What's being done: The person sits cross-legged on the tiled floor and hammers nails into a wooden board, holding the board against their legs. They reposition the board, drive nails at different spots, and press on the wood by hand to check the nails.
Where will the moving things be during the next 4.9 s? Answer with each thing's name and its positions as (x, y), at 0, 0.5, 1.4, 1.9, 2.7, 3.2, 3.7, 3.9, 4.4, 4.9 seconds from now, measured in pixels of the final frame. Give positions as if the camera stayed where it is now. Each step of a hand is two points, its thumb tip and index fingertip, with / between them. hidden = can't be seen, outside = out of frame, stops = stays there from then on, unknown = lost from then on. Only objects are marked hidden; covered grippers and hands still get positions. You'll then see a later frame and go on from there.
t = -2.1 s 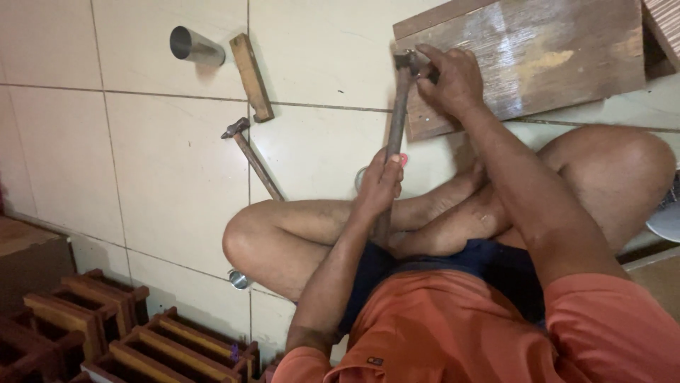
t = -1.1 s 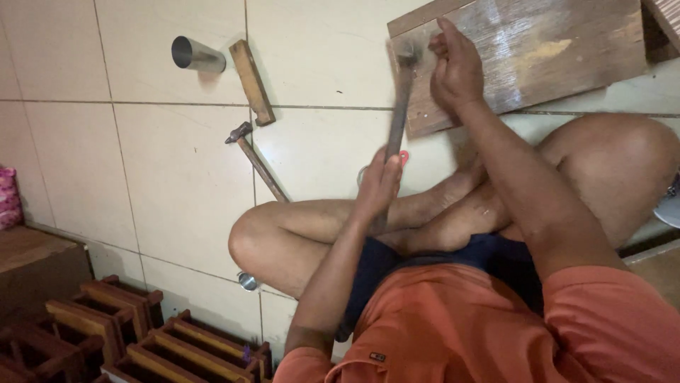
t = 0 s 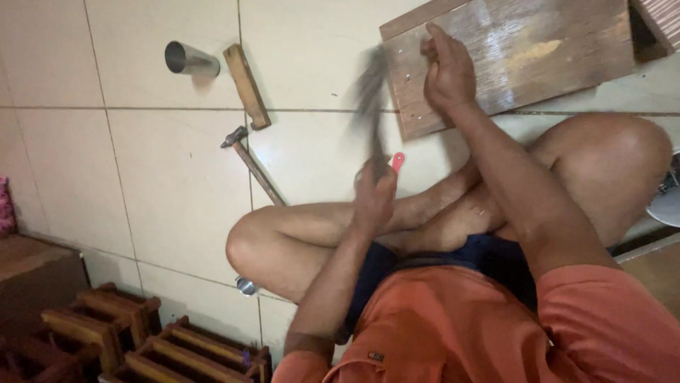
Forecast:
large ball-peen hammer with long dark handle: (376, 144) (315, 217) (293, 129) (347, 101) (355, 149) (355, 160) (369, 151) (383, 143) (336, 116) (341, 128)
brown wooden board with attached batten: (510, 53) (510, 53) (510, 53) (510, 53) (510, 53) (510, 53) (510, 53) (510, 53) (510, 53) (487, 66)
left hand: (386, 162)/(391, 158) (373, 192)/(378, 177) (362, 193)/(370, 188) (354, 168)/(364, 164) (378, 175)/(383, 171) (391, 200)/(389, 184) (382, 188)/(382, 180) (388, 169)/(394, 188) (340, 134)/(328, 120) (391, 131)/(381, 111)
right hand: (439, 64)/(429, 30) (435, 61)/(430, 33) (427, 57)/(425, 33) (419, 50)/(419, 36) (427, 70)/(422, 48) (426, 73)/(420, 51) (422, 67)/(418, 48) (420, 63)/(413, 47) (423, 100)/(432, 62) (561, 65)/(601, 35)

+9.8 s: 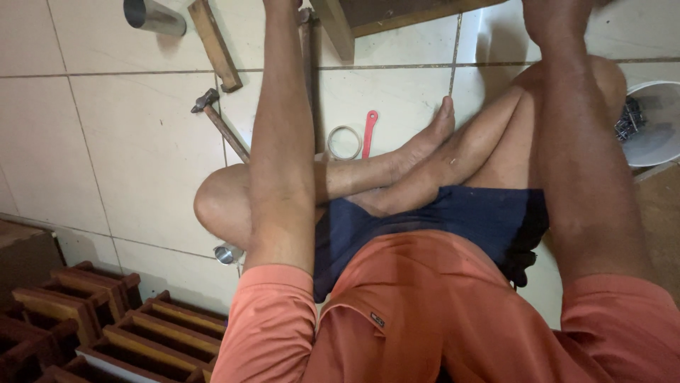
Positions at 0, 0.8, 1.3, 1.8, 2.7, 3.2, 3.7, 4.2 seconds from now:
brown wooden board with attached batten: hidden (430, 4) (435, 15) (447, 11) (431, 29) (363, 29) (292, 92) (321, 106)

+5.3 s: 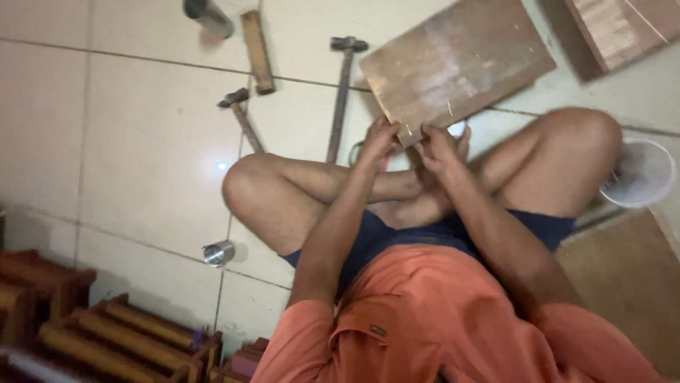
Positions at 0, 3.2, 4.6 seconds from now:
brown wooden board with attached batten: (457, 64) (628, 21) (628, 21)
left hand: (406, 117)/(407, 112) (378, 181)/(397, 173) outside

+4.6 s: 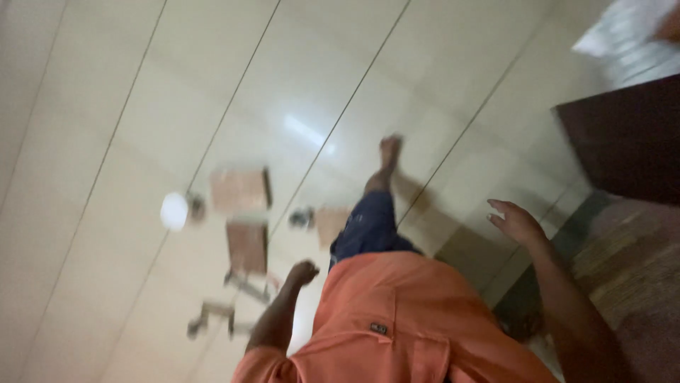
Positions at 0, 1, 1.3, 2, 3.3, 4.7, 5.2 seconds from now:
left hand: (331, 260)/(321, 262) outside outside outside outside outside outside
right hand: (486, 218)/(487, 202) outside outside outside outside outside outside

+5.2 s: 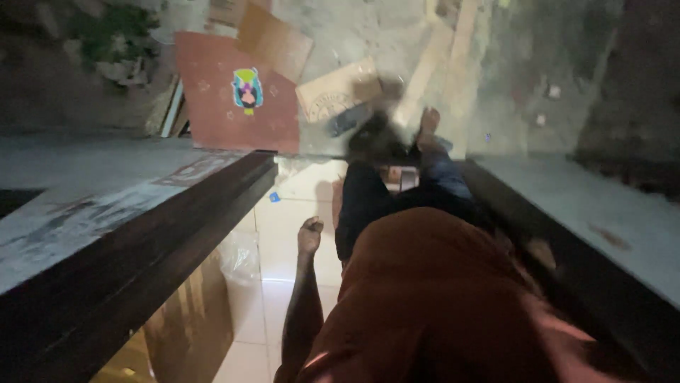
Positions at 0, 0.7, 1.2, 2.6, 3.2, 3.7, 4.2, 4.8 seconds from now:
pale yellow wooden strip: hidden outside outside hidden hidden outside outside (450, 82)
left hand: (325, 216)/(321, 213) (354, 87)/(354, 84) outside (394, 6)/(393, 1) outside outside/(418, 7) outside (456, 28)/(474, 54)
right hand: (507, 234)/(509, 226) (520, 84)/(524, 77) (416, 74)/(419, 76) (372, 46)/(391, 49) (396, 42)/(394, 49) (382, 23)/(390, 31) (349, 42)/(351, 46) (362, 70)/(364, 80)

